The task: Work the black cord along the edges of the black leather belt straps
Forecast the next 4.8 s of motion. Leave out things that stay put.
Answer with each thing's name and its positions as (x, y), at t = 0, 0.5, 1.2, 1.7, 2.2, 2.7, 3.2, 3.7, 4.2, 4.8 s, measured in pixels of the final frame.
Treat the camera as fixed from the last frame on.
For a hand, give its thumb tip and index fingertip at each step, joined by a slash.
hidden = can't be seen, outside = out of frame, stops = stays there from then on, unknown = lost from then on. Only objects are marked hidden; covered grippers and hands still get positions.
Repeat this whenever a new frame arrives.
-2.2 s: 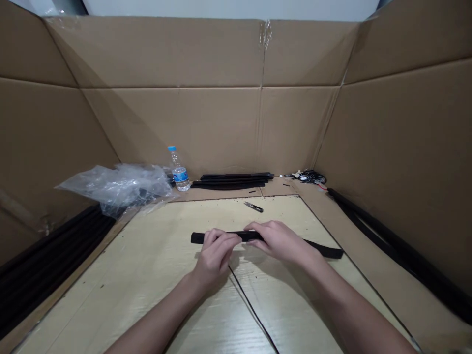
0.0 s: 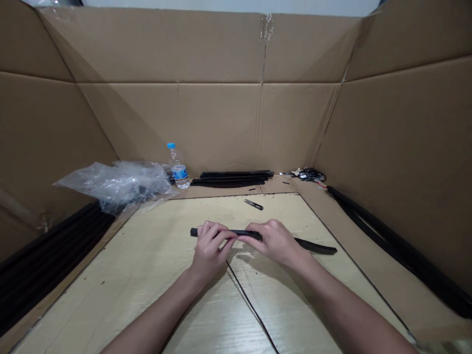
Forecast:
black leather belt strap: (260, 236) (259, 236) (264, 229) (251, 235) (254, 235) (247, 238) (262, 232) (266, 237) (264, 241) (264, 240)
thin black cord: (242, 289) (246, 297) (213, 287) (230, 293) (251, 290) (247, 293) (246, 309) (243, 302) (242, 301) (237, 302)
left hand: (234, 235)/(235, 238) (235, 235)/(235, 238) (218, 223)/(219, 224) (229, 234)/(227, 235) (234, 241)/(232, 230) (235, 240)/(234, 234) (235, 239)/(240, 245) (231, 242)/(233, 245) (228, 239)/(233, 244) (228, 237)/(230, 241)
right hand: (241, 237)/(245, 235) (242, 236)/(245, 235) (250, 231)/(258, 229) (243, 240)/(249, 239) (243, 236)/(250, 238) (240, 244)/(245, 242) (241, 231)/(251, 235) (240, 240)/(250, 241) (237, 244)/(247, 243) (247, 242)/(229, 240)

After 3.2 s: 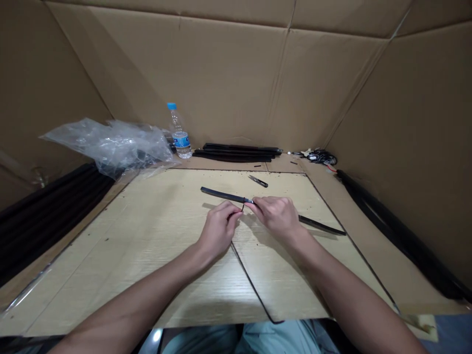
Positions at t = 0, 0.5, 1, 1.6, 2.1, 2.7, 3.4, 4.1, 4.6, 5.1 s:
black leather belt strap: (268, 207) (271, 213) (268, 216) (269, 216) (269, 211) (255, 214) (255, 218) (272, 210) (270, 217) (262, 218)
thin black cord: (247, 274) (244, 268) (244, 268) (239, 268) (206, 256) (260, 269) (253, 269) (248, 272) (245, 272) (241, 274)
left hand: (240, 212)/(245, 218) (235, 214)/(237, 217) (233, 211)/(237, 216) (233, 209)/(235, 214) (206, 194)/(202, 194) (242, 216)/(243, 213) (243, 214)/(238, 216) (239, 210)/(244, 216) (237, 215)/(237, 218) (230, 206)/(235, 212)
right hand: (247, 205)/(256, 210) (244, 213)/(253, 216) (241, 217)/(251, 217) (251, 216)/(233, 212) (251, 211)/(246, 207) (251, 218)/(244, 209) (249, 223)/(252, 222) (249, 205)/(253, 206) (245, 216)/(250, 217) (241, 219)/(246, 216)

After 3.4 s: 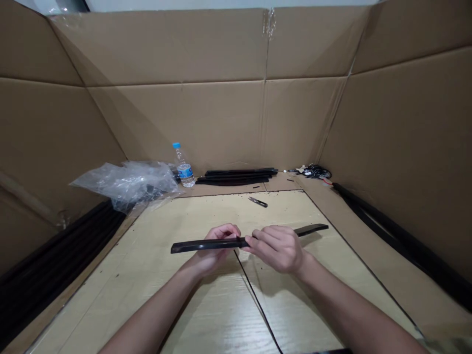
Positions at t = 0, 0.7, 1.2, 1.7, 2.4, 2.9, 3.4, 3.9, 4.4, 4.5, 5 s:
black leather belt strap: (252, 241) (270, 231) (270, 238) (262, 240) (256, 237) (246, 248) (247, 251) (246, 246) (240, 189) (241, 176) (244, 164)
thin black cord: (254, 293) (252, 299) (250, 300) (245, 302) (208, 290) (256, 300) (245, 309) (248, 301) (240, 267) (237, 261) (232, 221)
left hand: (240, 238)/(237, 240) (239, 234)/(245, 240) (237, 239)/(238, 242) (231, 231)/(236, 236) (211, 225)/(207, 228) (231, 240)/(236, 247) (233, 248)/(236, 249) (236, 238)/(234, 241) (240, 197)/(238, 195) (240, 179)/(235, 184) (240, 144)/(233, 160)
right hand: (247, 246)/(250, 245) (248, 228)/(253, 228) (246, 239)/(251, 240) (242, 242)/(247, 239) (249, 240)/(244, 236) (244, 252)/(239, 248) (246, 255)/(240, 255) (244, 252)/(235, 239) (243, 198)/(244, 192) (243, 180)/(245, 178) (239, 149)/(242, 156)

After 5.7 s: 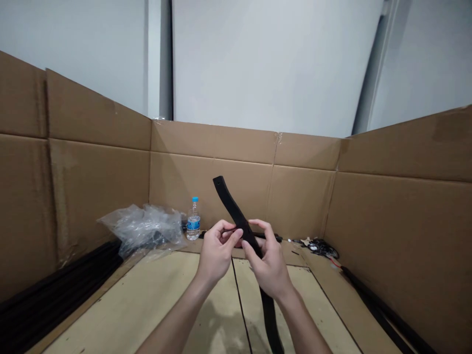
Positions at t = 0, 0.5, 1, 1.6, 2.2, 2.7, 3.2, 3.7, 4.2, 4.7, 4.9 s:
black leather belt strap: (256, 249) (258, 252) (262, 254) (261, 255) (261, 248) (252, 248) (254, 248) (251, 250) (250, 257) (251, 262) (253, 260)
thin black cord: (240, 300) (242, 308) (243, 311) (241, 310) (239, 311) (238, 309) (236, 311) stops
left hand: (244, 229)/(235, 232) (243, 234)/(237, 232) (246, 238)/(240, 235) (248, 237)/(241, 237) (252, 239)/(248, 242) (246, 235)/(239, 237) (249, 243)/(242, 241) (246, 239)/(237, 244) (247, 241)/(236, 237) stops
right hand: (244, 243)/(246, 223) (244, 244)/(247, 224) (246, 243)/(250, 228) (249, 239)/(251, 226) (251, 237)/(244, 230) (247, 246)/(237, 226) (244, 249)/(248, 250) (241, 245)/(253, 249) (242, 245)/(241, 233) (237, 257)/(249, 251) (236, 255)/(253, 250)

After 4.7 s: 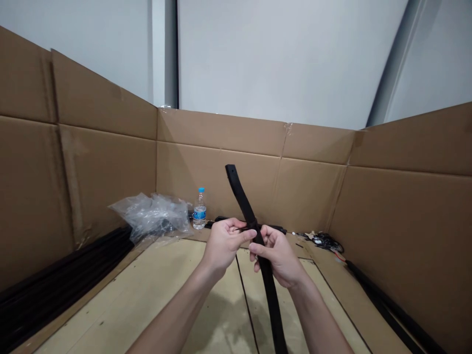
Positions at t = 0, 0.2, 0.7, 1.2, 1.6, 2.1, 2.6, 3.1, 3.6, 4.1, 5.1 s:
black leather belt strap: (262, 252) (264, 250) (264, 249) (257, 232) (251, 228) (254, 232) (261, 242) (259, 248) (262, 247) (258, 239) (257, 233)
left hand: (263, 232)/(247, 231) (263, 232)/(248, 231) (259, 228)/(244, 230) (262, 237)/(245, 226) (263, 235)/(244, 228) (262, 234)/(245, 230) (259, 235)/(245, 235) (262, 238)/(243, 229) (268, 236)/(246, 234) (261, 229)/(243, 231) (263, 243)/(245, 235)
right hand: (248, 246)/(259, 242) (247, 245)/(263, 241) (251, 237)/(265, 239) (260, 232)/(256, 226) (252, 241)/(249, 231) (248, 243)/(253, 238) (249, 241)/(265, 248) (256, 235)/(248, 226) (255, 241)/(262, 242) (261, 236)/(265, 240) (249, 252)/(264, 244)

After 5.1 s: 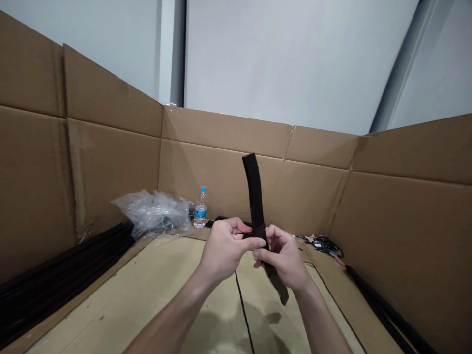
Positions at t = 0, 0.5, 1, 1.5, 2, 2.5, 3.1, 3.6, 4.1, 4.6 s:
black leather belt strap: (260, 234) (263, 241) (261, 250) (266, 248) (259, 233) (260, 242) (258, 245) (261, 248) (264, 245) (255, 230)
left hand: (266, 244)/(248, 236) (262, 234)/(245, 234) (269, 248)/(249, 233) (265, 237)/(247, 236) (267, 245)/(250, 231) (264, 240)/(247, 234) (260, 227)/(246, 231) (268, 239)/(248, 234) (263, 227)/(248, 232) (269, 238)/(248, 229)
right hand: (252, 252)/(266, 245) (253, 243)/(269, 246) (249, 253)/(250, 237) (249, 247)/(266, 243) (263, 240)/(256, 230) (251, 250)/(265, 247) (260, 236)/(266, 242) (248, 250)/(257, 242) (268, 233)/(269, 238) (252, 248)/(251, 230)

